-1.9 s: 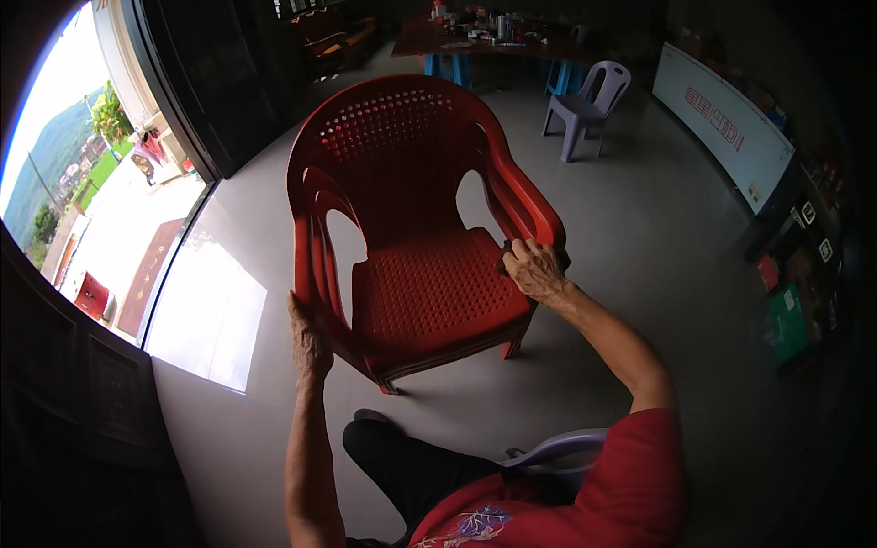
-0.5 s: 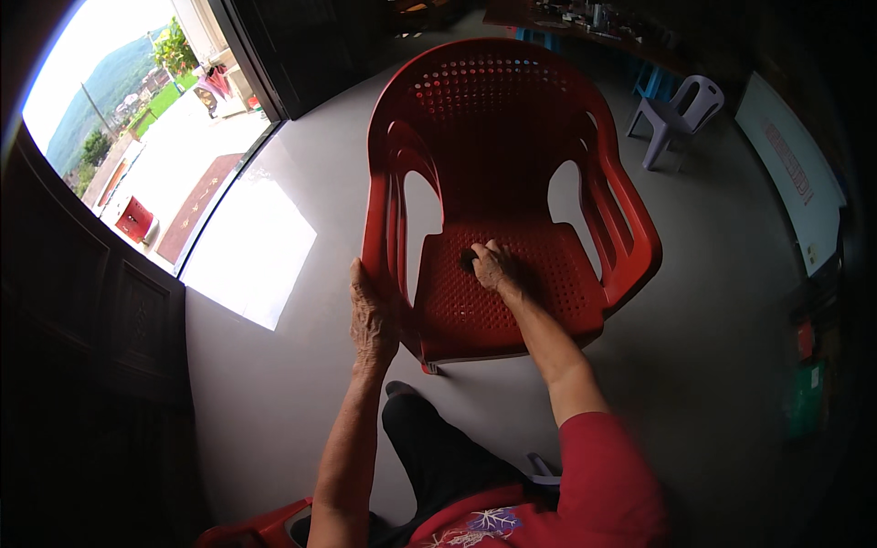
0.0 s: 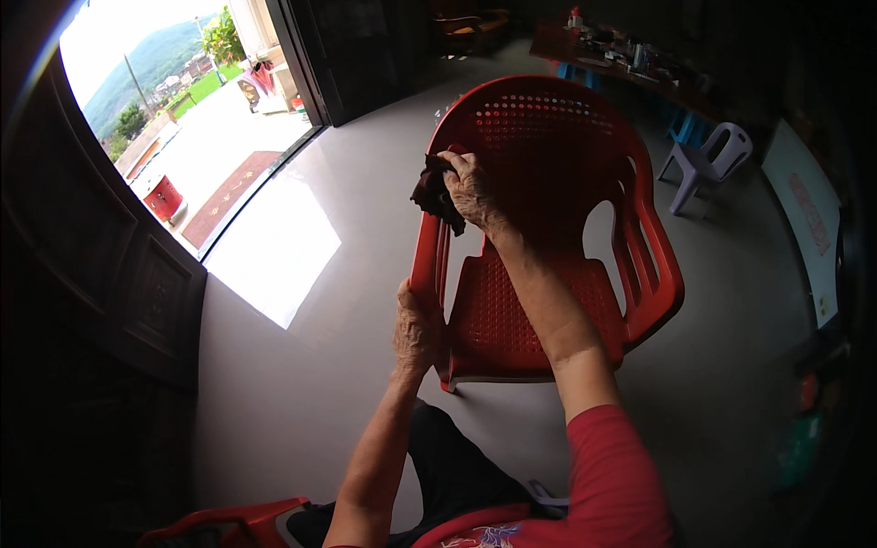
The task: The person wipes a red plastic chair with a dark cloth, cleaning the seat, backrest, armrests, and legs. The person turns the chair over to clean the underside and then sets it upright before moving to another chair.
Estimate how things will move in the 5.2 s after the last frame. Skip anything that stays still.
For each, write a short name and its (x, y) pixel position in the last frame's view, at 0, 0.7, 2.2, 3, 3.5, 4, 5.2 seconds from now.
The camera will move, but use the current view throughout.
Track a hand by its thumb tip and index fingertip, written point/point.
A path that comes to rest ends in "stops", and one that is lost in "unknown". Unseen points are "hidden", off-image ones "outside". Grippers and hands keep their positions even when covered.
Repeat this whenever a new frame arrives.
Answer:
dark brown cloth: (436, 192) (424, 290) (232, 522) (281, 357) (279, 363) (254, 390) (283, 466)
red plastic armchair: (226, 529) (226, 529) outside (190, 486) (167, 481) (127, 481) (151, 442)
left hand: (437, 303)/(414, 277) (426, 375)/(393, 338) outside (250, 520)/(240, 524) (270, 527)/(268, 538) (235, 529)/(222, 528) (261, 523)/(257, 524)
right hand: (447, 179)/(439, 162) (430, 310)/(409, 297) (223, 522)/(214, 505) (273, 345)/(267, 330) (273, 350)/(263, 325) (243, 383)/(242, 379) (295, 469)/(289, 470)

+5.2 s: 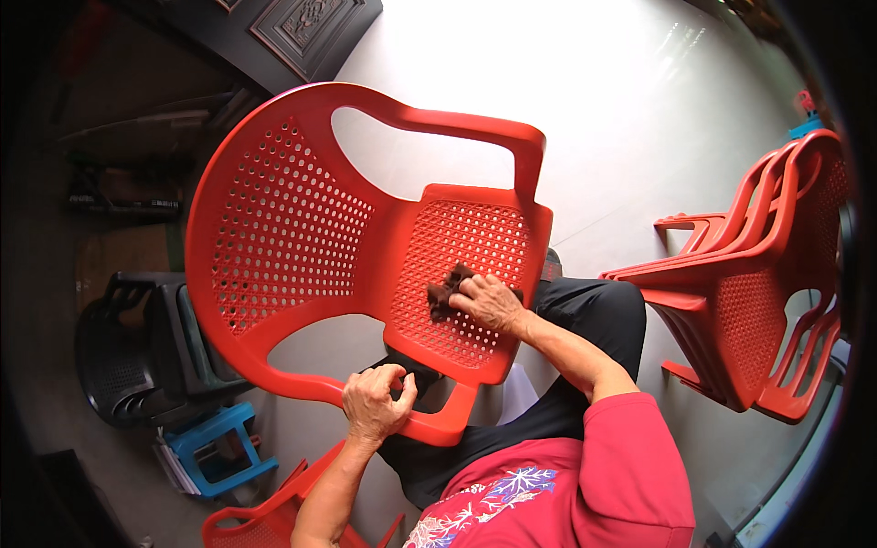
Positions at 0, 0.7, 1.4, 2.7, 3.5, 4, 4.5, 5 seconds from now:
dark brown cloth: (449, 290) (391, 243) (436, 272) (532, 205) (477, 384) (479, 399) (427, 338) (509, 367)
red plastic armchair: (391, 263) (384, 261) (383, 261) (401, 260) (397, 280) (393, 275) stops
left hand: (408, 379)/(401, 378) (413, 380)/(405, 379) (411, 379)/(403, 380) (404, 374)/(395, 377) (404, 364)/(394, 369) (403, 369)/(394, 374) (392, 370)/(383, 365) (391, 364)/(382, 365)
right hand: (465, 303)/(455, 299) (396, 271)/(389, 257) (456, 266)/(453, 260) (543, 225)/(551, 208) (466, 388)/(471, 391) (479, 403)/(478, 395) (390, 351)/(379, 342) (478, 390)/(460, 384)

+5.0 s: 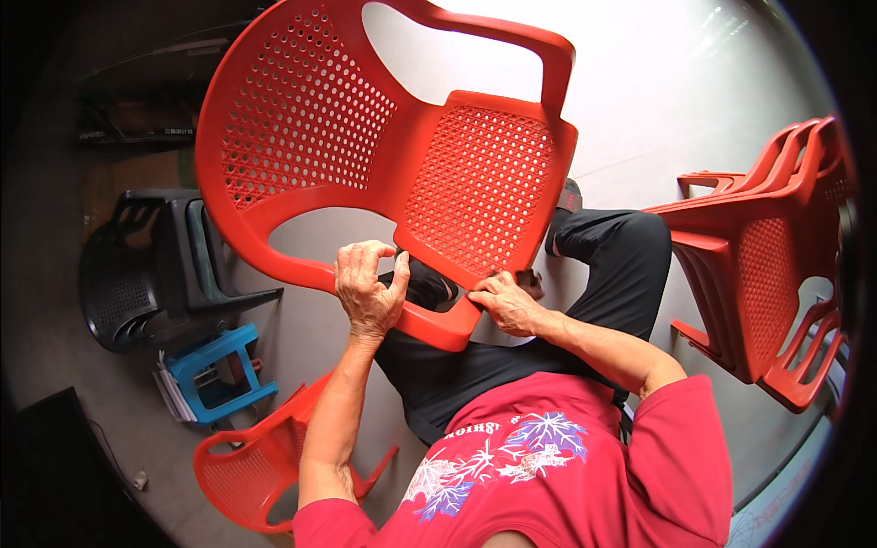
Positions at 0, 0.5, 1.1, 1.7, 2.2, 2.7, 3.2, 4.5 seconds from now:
dark brown cloth: (522, 285) (439, 304) (438, 308) (305, 269) (433, 327) (284, 260) (217, 190) (302, 30)
red plastic armchair: (408, 162) (411, 166) (393, 177) (372, 200) (381, 201) (372, 188) (360, 168) (372, 167)
left hand: (399, 257)/(389, 256) (407, 257)/(393, 267) (361, 262)/(344, 253) (240, 226)/(278, 214) (241, 219)/(273, 212) (226, 261)/(273, 214) (261, 249)/(287, 243) (273, 238)/(282, 244)
right hand: (487, 305)/(470, 297) (446, 302)/(433, 298) (430, 345)/(411, 342) (320, 278)/(279, 272) (460, 343)/(426, 348) (309, 283)/(269, 287) (216, 183)/(193, 168) (265, 55)/(267, 13)

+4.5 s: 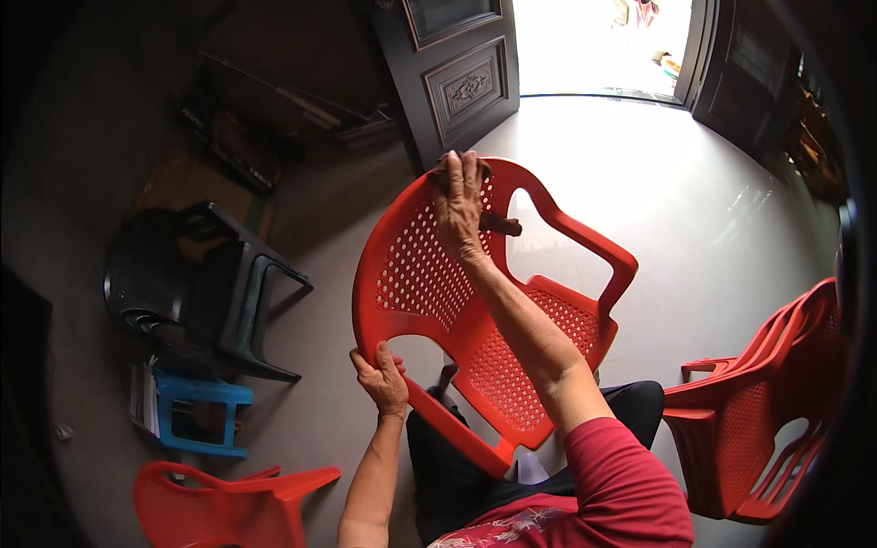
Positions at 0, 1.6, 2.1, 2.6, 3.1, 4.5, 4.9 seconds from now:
dark brown cloth: (469, 189) (457, 251) (447, 268) (471, 186) (478, 306) (439, 394) (498, 443)
red plastic armchair: (480, 322) (490, 306) (490, 306) (498, 299) (495, 298) (492, 320) (497, 316)
left hand: (378, 343)/(377, 350) (361, 356)/(369, 353) (365, 354)/(372, 352) (362, 356)/(368, 354) (364, 356)/(370, 353) (355, 337)/(374, 326) (351, 338)/(363, 334)
right hand: (432, 191)/(450, 158) (463, 261)/(469, 245) (436, 281)/(449, 262) (460, 209)/(474, 185) (468, 311)/(471, 313) (461, 433)/(456, 405) (498, 465)/(495, 449)

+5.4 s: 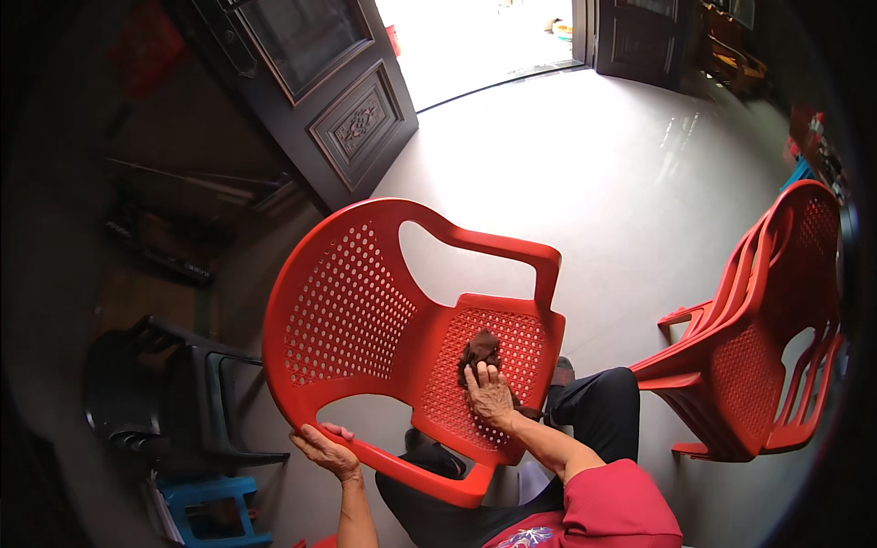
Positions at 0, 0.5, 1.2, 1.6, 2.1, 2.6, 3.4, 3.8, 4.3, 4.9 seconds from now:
dark brown cloth: (481, 355) (434, 324) (422, 390) (485, 357) (273, 265) (448, 244) (351, 188) (396, 217) (444, 330) (477, 316)
red plastic armchair: (422, 356) (417, 349) (420, 351) (418, 355) (411, 339) (418, 346) (411, 348) (407, 348) (422, 350) (428, 348)
left hand: (299, 427)/(310, 425) (299, 437)/(304, 430) (301, 431)/(308, 425) (304, 426)/(311, 420) (286, 294)/(274, 299) (295, 302)/(274, 312) (296, 306)/(278, 309) (294, 304)/(275, 311) (291, 301)/(270, 305) (289, 300)/(269, 303)
right hand: (470, 391)/(467, 369) (441, 337)/(434, 321) (440, 418)/(428, 412) (500, 353)/(504, 345) (277, 284)/(272, 256) (441, 227)/(456, 218) (338, 221)/(339, 210) (372, 262)/(394, 231) (448, 365)/(445, 357) (491, 338)/(487, 326)

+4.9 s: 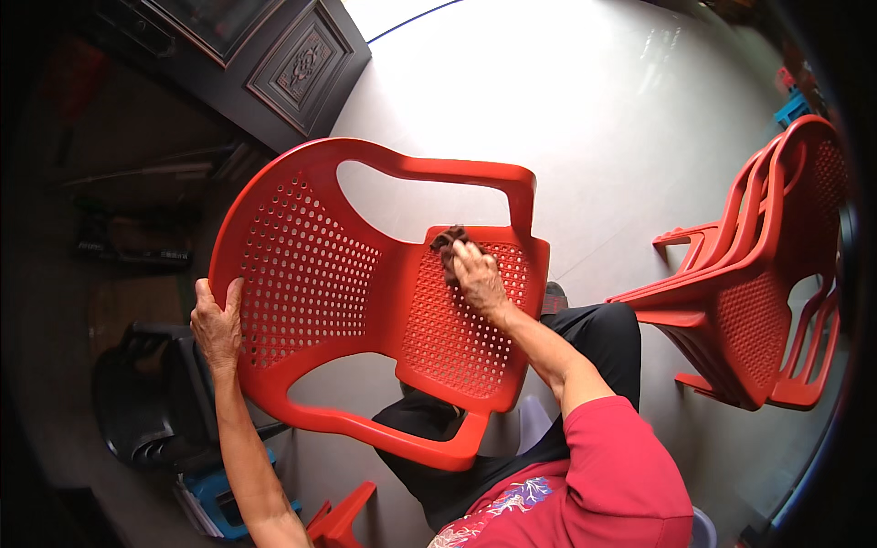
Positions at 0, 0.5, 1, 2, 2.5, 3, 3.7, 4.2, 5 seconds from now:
dark brown cloth: (451, 249) (462, 172) (471, 174) (489, 150) (454, 298) (485, 268) (499, 126) (474, 290) (511, 250)
red plastic armchair: (395, 299) (389, 302) (393, 301) (394, 267) (443, 308) (440, 306) (441, 304) (447, 313) (429, 315)
left hand: (236, 280)/(220, 288) (232, 286)/(214, 296) (235, 282)/(218, 294) (222, 349)/(219, 354) (406, 336)/(385, 289) (419, 374)/(418, 368) (432, 388)/(429, 386) (432, 385)/(428, 382) (419, 383)/(414, 381)
right hand: (469, 272)/(464, 259) (424, 184)/(427, 167) (478, 185)/(476, 157) (477, 171)/(484, 136) (441, 314)/(436, 300) (496, 273)/(497, 256) (487, 129)/(504, 123) (459, 318)/(470, 283) (504, 245)/(513, 231)

